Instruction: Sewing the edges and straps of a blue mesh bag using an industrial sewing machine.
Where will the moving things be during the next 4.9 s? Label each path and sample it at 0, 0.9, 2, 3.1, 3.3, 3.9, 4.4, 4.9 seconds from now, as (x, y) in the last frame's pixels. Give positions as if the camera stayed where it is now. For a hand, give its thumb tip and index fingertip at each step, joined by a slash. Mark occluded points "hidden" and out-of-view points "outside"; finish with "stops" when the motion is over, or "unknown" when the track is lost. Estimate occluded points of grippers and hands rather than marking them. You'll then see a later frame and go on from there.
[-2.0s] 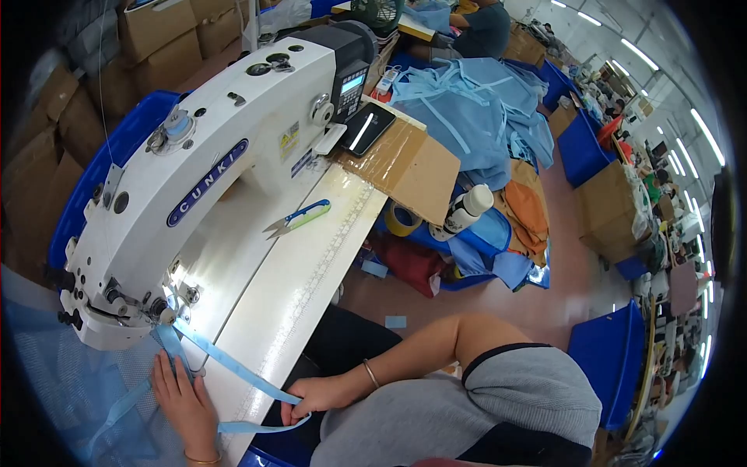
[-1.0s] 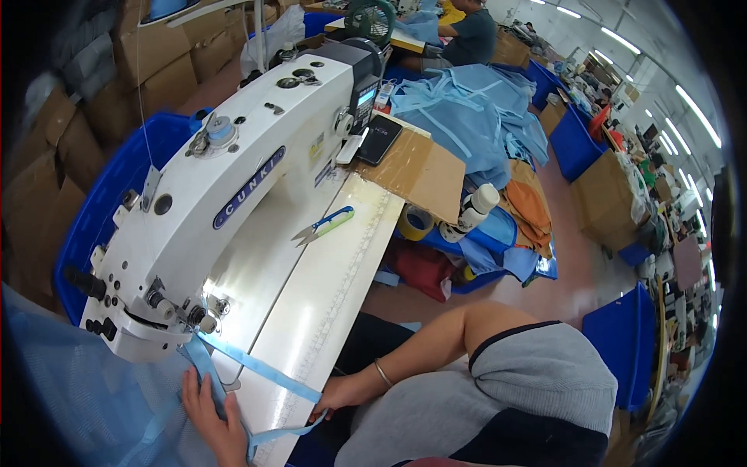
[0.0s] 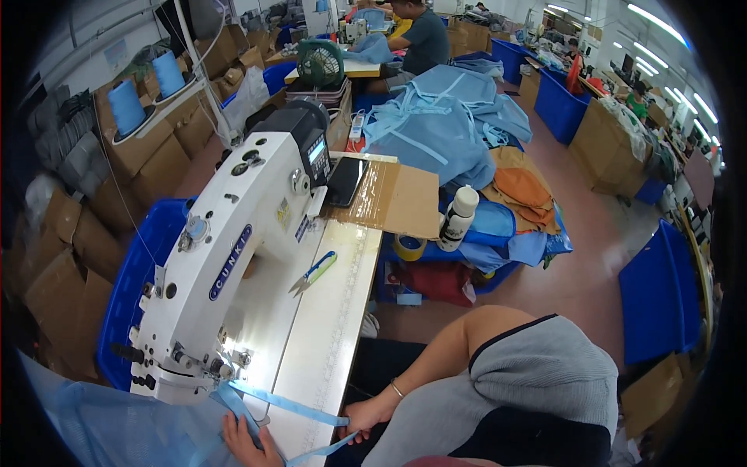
light blue mesh bag with straps: (146, 434) (153, 434) (144, 430) (145, 438) (144, 436) (147, 441) (177, 454) (175, 446)
left hand: (263, 427)/(241, 418) (265, 428)/(242, 419) (263, 427)/(242, 418) (264, 428)/(242, 417) (264, 427)/(241, 416) (259, 433)/(241, 419) (251, 434)/(236, 420) (248, 435)/(232, 421)
right hand: (349, 436)/(345, 441) (346, 436)/(347, 441) (347, 435)/(345, 441) (345, 436)/(344, 441) (344, 435)/(344, 440) (342, 440)/(345, 442) (435, 330)/(426, 314) (448, 326)/(429, 308)

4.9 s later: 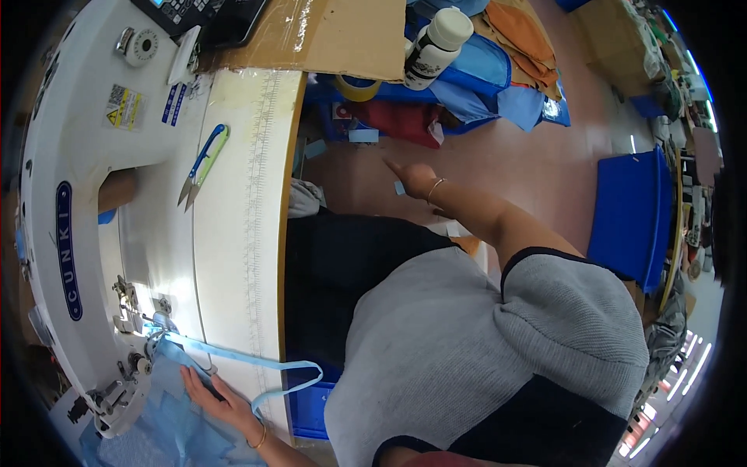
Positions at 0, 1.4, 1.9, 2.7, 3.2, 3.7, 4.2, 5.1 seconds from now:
light blue mesh bag with straps: (163, 430) (136, 423) (136, 430) (140, 432) (140, 433) (142, 429) stops
right hand: (410, 183)/(387, 158) (402, 177)/(378, 154) (394, 186)/(375, 155) (397, 197)/(389, 190) (397, 199)/(391, 193) (398, 199)/(392, 191) (383, 205)/(378, 198) (327, 251)/(338, 213)

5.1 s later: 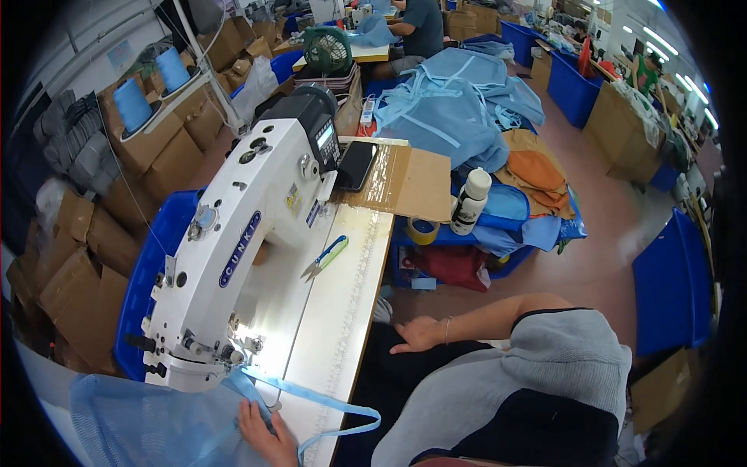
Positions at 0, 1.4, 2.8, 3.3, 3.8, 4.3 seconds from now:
light blue mesh bag with straps: (158, 423) (167, 447) (163, 448) (166, 447) outside outside
left hand: (276, 412)/(255, 405) (277, 419)/(257, 407) (275, 418)/(256, 406) (277, 421)/(257, 408) (274, 415)/(254, 403) (315, 393)/(284, 380)

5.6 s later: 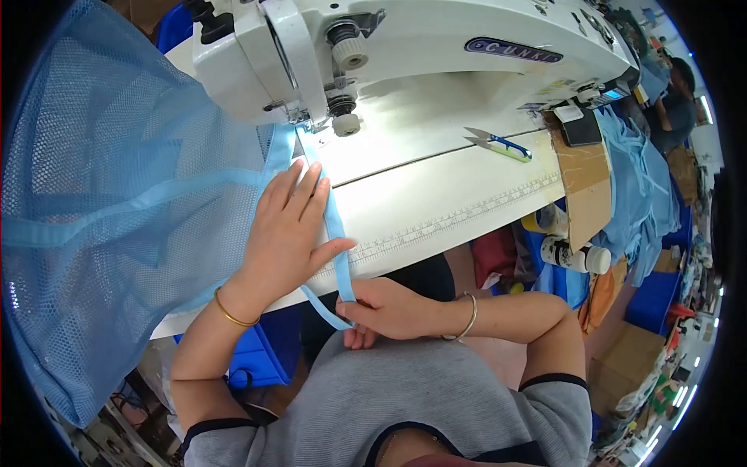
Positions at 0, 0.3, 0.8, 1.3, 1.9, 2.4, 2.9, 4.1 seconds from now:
light blue mesh bag with straps: (123, 210) (120, 211) (121, 207) (117, 210) (117, 205) (112, 201) (117, 246) (113, 255)
left hand: (348, 242)/(324, 183) (342, 233)/(322, 177) (334, 221)/(319, 172) (329, 205)/(315, 165) (325, 184)/(311, 148) (265, 235)/(255, 209) (242, 331)/(247, 311) (166, 362)/(161, 330)
right hand: (341, 308)/(345, 319) (335, 294)/(339, 308) (327, 270)/(328, 282) (317, 246)/(321, 256) (311, 219)/(310, 232) (303, 191)/(306, 208) (262, 245)/(262, 247) (249, 245)/(250, 246)

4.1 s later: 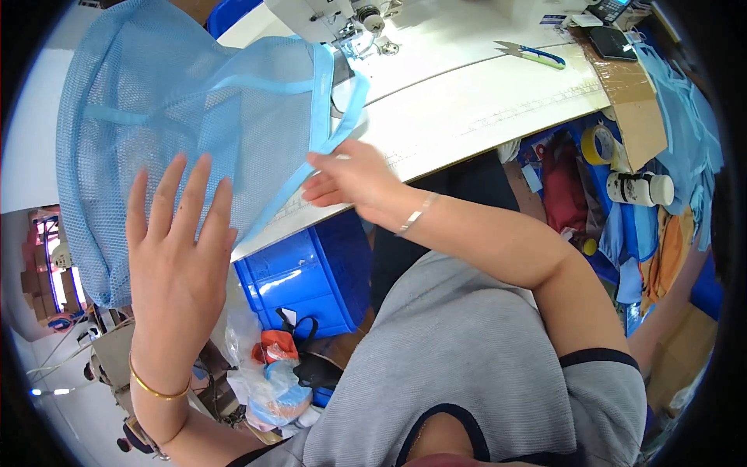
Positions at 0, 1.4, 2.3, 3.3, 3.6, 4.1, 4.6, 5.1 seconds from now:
light blue mesh bag with straps: (187, 146) (289, 233) (297, 213) (294, 201) (294, 195) (298, 183) (294, 169) (279, 171)
left hand: (217, 231)/(219, 188) (378, 132)/(371, 101) (391, 138)/(367, 90) (382, 145)/(371, 105) (390, 162)/(378, 120) (382, 142)/(375, 101) (370, 110)/(365, 79) (212, 353)/(235, 338)
right hand: (312, 151)/(315, 159) (417, 282)/(411, 288) (416, 276)/(409, 276) (414, 248)/(404, 240) (422, 269)/(412, 269) (413, 241)/(405, 245) (395, 211)/(386, 214) (367, 235)/(345, 214)

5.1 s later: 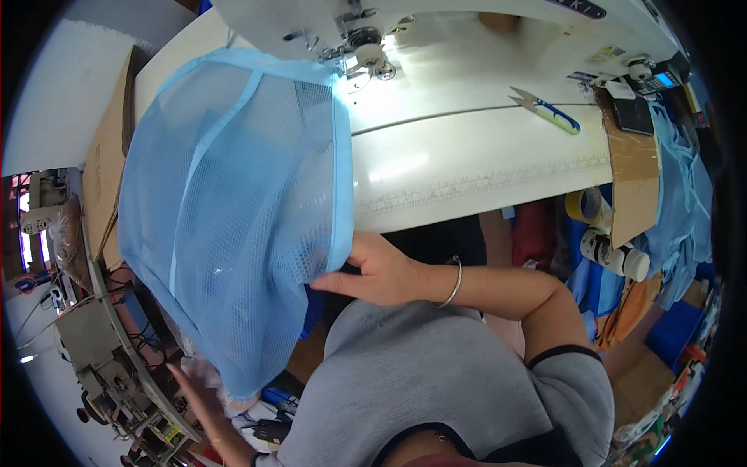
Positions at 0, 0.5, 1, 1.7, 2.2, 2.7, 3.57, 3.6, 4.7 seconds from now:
light blue mesh bag with straps: (233, 210) (232, 209) (232, 200) (232, 215) (232, 205) (231, 183) (214, 154) (215, 154) (230, 167)
left hand: (168, 361)/(189, 343) (232, 266)/(189, 240) (308, 242)/(288, 247) (347, 257)/(353, 227) (349, 250)/(360, 214) (343, 205)/(352, 173) (329, 149)/(339, 127) (330, 160)/(341, 137) (331, 199)/(356, 159)
right hand: (319, 294)/(300, 264) (332, 291)/(318, 283) (317, 321)/(317, 254) (351, 340)/(336, 329) (357, 332)/(342, 322) (350, 314)/(337, 304) (330, 289)/(314, 273) (329, 289)/(315, 272) (347, 263)/(332, 261)

